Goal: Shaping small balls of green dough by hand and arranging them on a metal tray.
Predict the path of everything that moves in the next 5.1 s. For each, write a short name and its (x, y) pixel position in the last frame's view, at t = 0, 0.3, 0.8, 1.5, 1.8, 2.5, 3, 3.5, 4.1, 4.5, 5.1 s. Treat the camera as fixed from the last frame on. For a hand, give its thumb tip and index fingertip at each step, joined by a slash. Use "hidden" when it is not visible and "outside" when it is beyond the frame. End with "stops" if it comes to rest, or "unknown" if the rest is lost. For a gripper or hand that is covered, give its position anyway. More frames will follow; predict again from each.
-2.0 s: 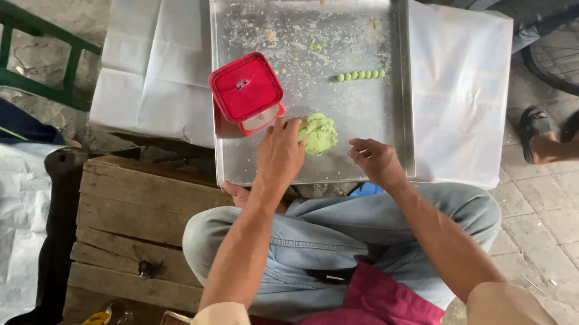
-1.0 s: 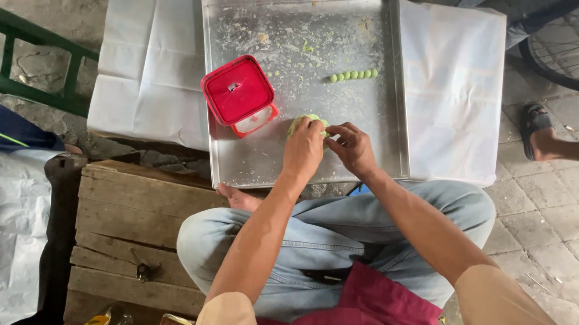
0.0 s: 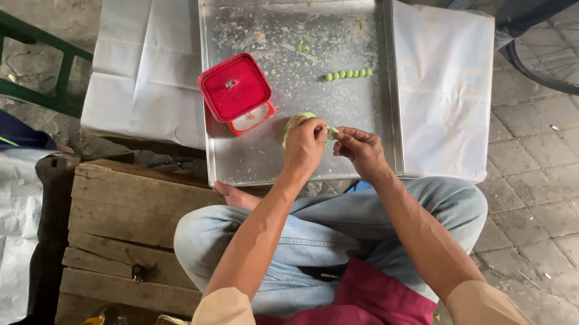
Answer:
small green dough ball: (332, 134) (332, 132) (330, 131) (245, 101) (248, 102) (334, 127) hidden hidden hidden hidden hidden
left hand: (324, 131)/(323, 126) (311, 137)/(311, 134) (329, 135)/(331, 126) (241, 106)/(235, 82) (245, 109)/(245, 104) (332, 128)/(326, 121) (334, 123)/(333, 129) (338, 125)/(334, 124) (335, 119)/(339, 118) (321, 195)/(318, 118) (325, 130)/(359, 125)
right hand: (336, 135)/(333, 133) (334, 133)/(334, 132) (339, 124)/(331, 130) (344, 121)/(337, 123) (342, 124)/(336, 124) (340, 129)/(335, 125) (333, 131)/(334, 126) (332, 135)/(333, 125) (333, 138)/(339, 114) (336, 161)/(334, 98) (340, 149)/(347, 82)

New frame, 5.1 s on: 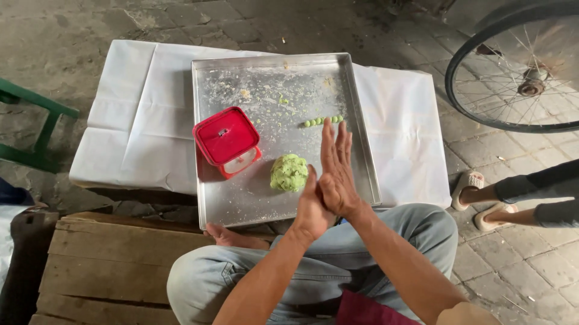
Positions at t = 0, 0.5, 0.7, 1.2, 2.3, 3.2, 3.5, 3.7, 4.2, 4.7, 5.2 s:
small green dough ball: hidden hidden hidden hidden hidden (320, 172) (356, 125) (348, 123) (343, 124) stops
left hand: (309, 167)/(337, 161) (302, 162)/(330, 155) (309, 171)/(337, 164) (315, 164)/(339, 162) (307, 222)/(297, 163) (290, 154)/(316, 145) (313, 140)/(313, 134) (300, 143)/(298, 137) (308, 139)/(307, 133) (309, 140)/(307, 134) (287, 167)/(286, 150)
right hand: (324, 179)/(324, 126) (302, 235)/(296, 168) (319, 185)/(324, 133) (303, 221)/(299, 162) (309, 198)/(307, 147) (318, 178)/(319, 169) (356, 130)/(360, 122) (349, 127)/(353, 121) (344, 126)/(345, 121) (341, 127)/(343, 123) (332, 149)/(335, 142)

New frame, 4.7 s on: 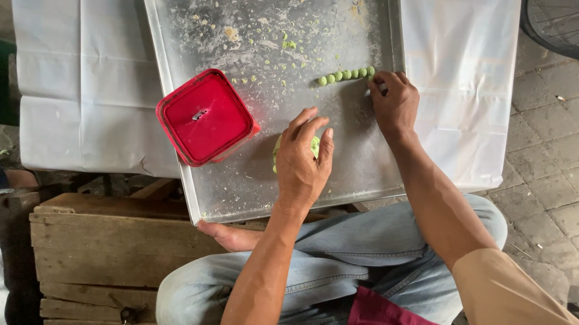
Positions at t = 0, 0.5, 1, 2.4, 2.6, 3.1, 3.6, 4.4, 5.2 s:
large lump of green dough: (302, 150) (302, 150) (303, 150) (298, 155) (298, 155) (309, 158) (325, 153) (345, 143) (338, 156)
small green dough ball: hidden hidden hidden (253, 117) (229, 123) (221, 122) stops
left hand: (328, 130)/(325, 118) (295, 151)/(294, 126) (306, 161)/(298, 134) (254, 123)/(246, 115) (222, 128)/(220, 115) (300, 139)/(303, 122) (322, 134)/(316, 133) (353, 139)/(326, 124) (328, 127)/(306, 126)
right hand: (371, 84)/(375, 78) (358, 124)/(363, 114) (315, 145)/(319, 136) (337, 123)/(331, 124) (335, 121)/(331, 123) (290, 179)/(288, 141) (345, 124)/(326, 125) (350, 130)/(339, 130) (346, 128)/(331, 137)

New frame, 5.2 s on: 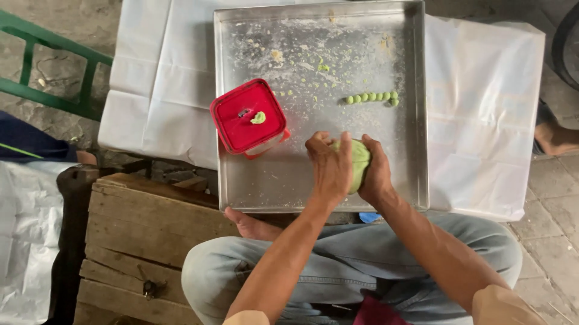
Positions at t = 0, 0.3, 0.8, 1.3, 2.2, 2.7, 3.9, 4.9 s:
large lump of green dough: (353, 163) (353, 154) (360, 149) (356, 143) (350, 155) (363, 162) (346, 162) (325, 160)
left hand: (345, 132)/(327, 134) (371, 148)/(341, 137) (376, 149)/(346, 125) (375, 152)/(344, 128) (348, 139)/(342, 149) (349, 118)/(352, 129) (320, 140)/(349, 154) (338, 148)/(305, 134)
right hand: (363, 140)/(348, 147) (363, 138)/(346, 148) (376, 125)/(363, 132) (384, 126)/(367, 124) (377, 149)/(354, 145) (390, 134)/(363, 135) (345, 159)/(348, 145) (399, 188)/(391, 185)

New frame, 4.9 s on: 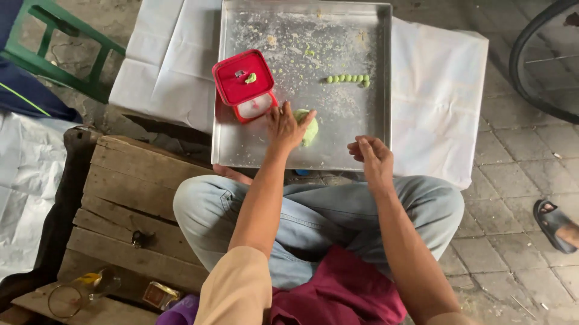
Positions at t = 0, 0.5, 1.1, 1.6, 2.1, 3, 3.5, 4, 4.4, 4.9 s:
large lump of green dough: (305, 128) (291, 120) stops
small green dough ball: (251, 79) (251, 79) (251, 79) hidden hidden (342, 137) (358, 144) hidden hidden hidden
left hand: (315, 114)/(289, 104) (297, 142)/(288, 142) (295, 123)/(292, 124) (264, 92)/(255, 83) (253, 79)/(251, 82) (342, 138)/(342, 136) (356, 139)/(357, 152) (346, 137)/(350, 141) (330, 118)/(364, 127) (333, 117)/(361, 117)
right hand: (360, 139)/(355, 139) (372, 140)/(369, 140) (357, 141)/(355, 140) (356, 150)/(355, 148) (349, 152)/(347, 153) (347, 143)/(343, 145) (355, 152)/(362, 150) (344, 148)/(346, 134) (317, 138)/(334, 98) (305, 149)/(320, 102)

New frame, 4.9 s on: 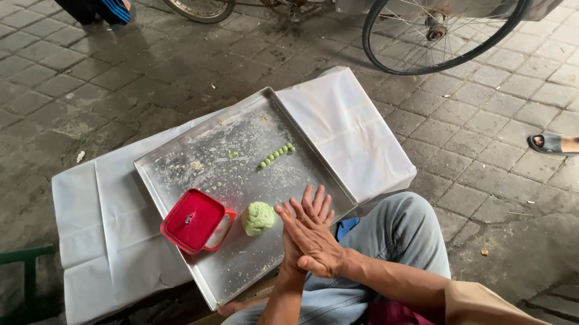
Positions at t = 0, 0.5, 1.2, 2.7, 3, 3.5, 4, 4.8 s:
left hand: (299, 214)/(318, 192) (303, 212)/(315, 188) (286, 248)/(285, 198) (278, 200)/(298, 183) (265, 203)/(284, 174) (288, 247)/(268, 198) (280, 202)/(292, 193) (267, 200)/(279, 192)
right hand: (301, 264)/(282, 210) (303, 237)/(285, 190) (291, 244)/(275, 194) (287, 258)/(267, 201) (287, 259)/(267, 211) (289, 223)/(275, 174) (292, 213)/(287, 195) (287, 207)/(286, 198)

